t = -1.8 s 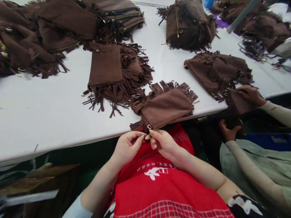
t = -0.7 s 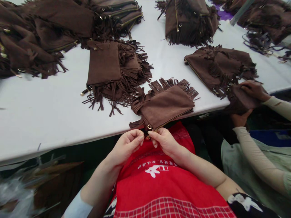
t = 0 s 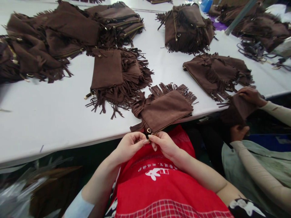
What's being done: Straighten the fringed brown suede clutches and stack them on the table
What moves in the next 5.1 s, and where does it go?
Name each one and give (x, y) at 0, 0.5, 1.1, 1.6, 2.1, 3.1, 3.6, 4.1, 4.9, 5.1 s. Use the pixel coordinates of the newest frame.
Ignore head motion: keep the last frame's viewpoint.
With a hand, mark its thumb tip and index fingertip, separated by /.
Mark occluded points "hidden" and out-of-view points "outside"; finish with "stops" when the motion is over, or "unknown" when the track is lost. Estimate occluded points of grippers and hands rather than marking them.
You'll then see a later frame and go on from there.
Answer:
fringed brown suede clutch: (165, 111) (166, 111) (166, 110) (167, 110) (168, 109) (173, 107) (192, 103) (159, 112) (162, 93) (196, 75)
left hand: (149, 141)/(145, 144) (141, 141)/(140, 144) (147, 134)/(143, 138) (142, 129)/(139, 131) (146, 144)/(150, 136) (150, 128)/(151, 125) (157, 131)/(156, 134) unknown
right hand: (149, 136)/(153, 146) (148, 134)/(150, 145) (148, 136)/(151, 145) (150, 135)/(150, 145) (156, 135)/(154, 142) (175, 128)/(171, 135) (204, 114)/(200, 108) (152, 143)/(150, 133) (184, 133)/(181, 128) (188, 131)/(182, 128)

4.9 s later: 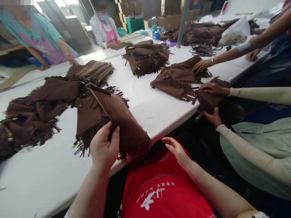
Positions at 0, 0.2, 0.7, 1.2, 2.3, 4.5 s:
fringed brown suede clutch: (122, 124) (134, 105) (135, 130) (143, 126) (143, 129) (144, 130)
left hand: (118, 130)/(118, 122) (122, 120)/(128, 113) (124, 118)/(127, 113) (128, 124)/(124, 119) (129, 125)/(126, 119) (130, 125)/(127, 120)
right hand: (166, 144)/(164, 140) (167, 141)/(164, 140) (170, 144)/(166, 140) (153, 164)/(155, 143) (157, 150)/(153, 150) (161, 165)/(157, 163)

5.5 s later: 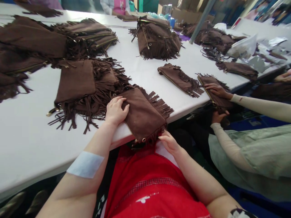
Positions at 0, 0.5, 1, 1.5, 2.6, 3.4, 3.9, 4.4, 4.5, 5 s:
right hand: (158, 138)/(155, 128) (158, 141)/(156, 138) (150, 150)/(150, 151) (155, 133)/(156, 135) (161, 139)/(159, 134) (158, 136)/(155, 138) (163, 140)/(159, 136) (151, 151)/(148, 153) (153, 150)/(150, 148) (160, 132)/(159, 130)

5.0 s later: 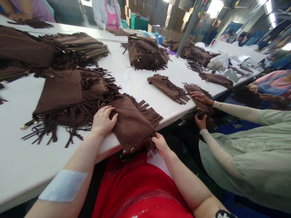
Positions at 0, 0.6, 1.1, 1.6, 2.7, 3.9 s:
right hand: (150, 140)/(149, 138) (152, 142)/(149, 135) (153, 144)/(150, 143) (152, 142)/(151, 144) (151, 148)/(149, 148) (154, 147)/(152, 148)

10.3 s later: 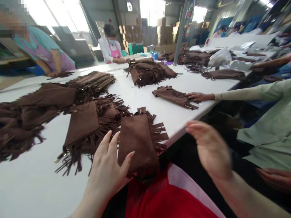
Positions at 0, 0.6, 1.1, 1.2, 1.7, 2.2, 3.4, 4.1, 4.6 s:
fringed brown suede clutch: (138, 144) (140, 144) (144, 143) (145, 142) (146, 141) (147, 142) (149, 148) (146, 144) (145, 144)
left hand: (129, 149)/(116, 131) (130, 138)/(122, 133) (137, 134)/(135, 127) (136, 133)/(133, 127) (136, 132)/(133, 126) (136, 133)/(132, 127) (142, 136)/(142, 128) (137, 132)/(134, 134) (137, 131)/(134, 134)
right hand: (193, 133)/(186, 128) (161, 175)/(157, 176) (155, 173)/(148, 167) (152, 176)/(148, 172) (161, 173)/(157, 164) (155, 179)/(152, 180) (162, 181)/(161, 185) (162, 183)/(156, 176) (143, 174)/(139, 169)

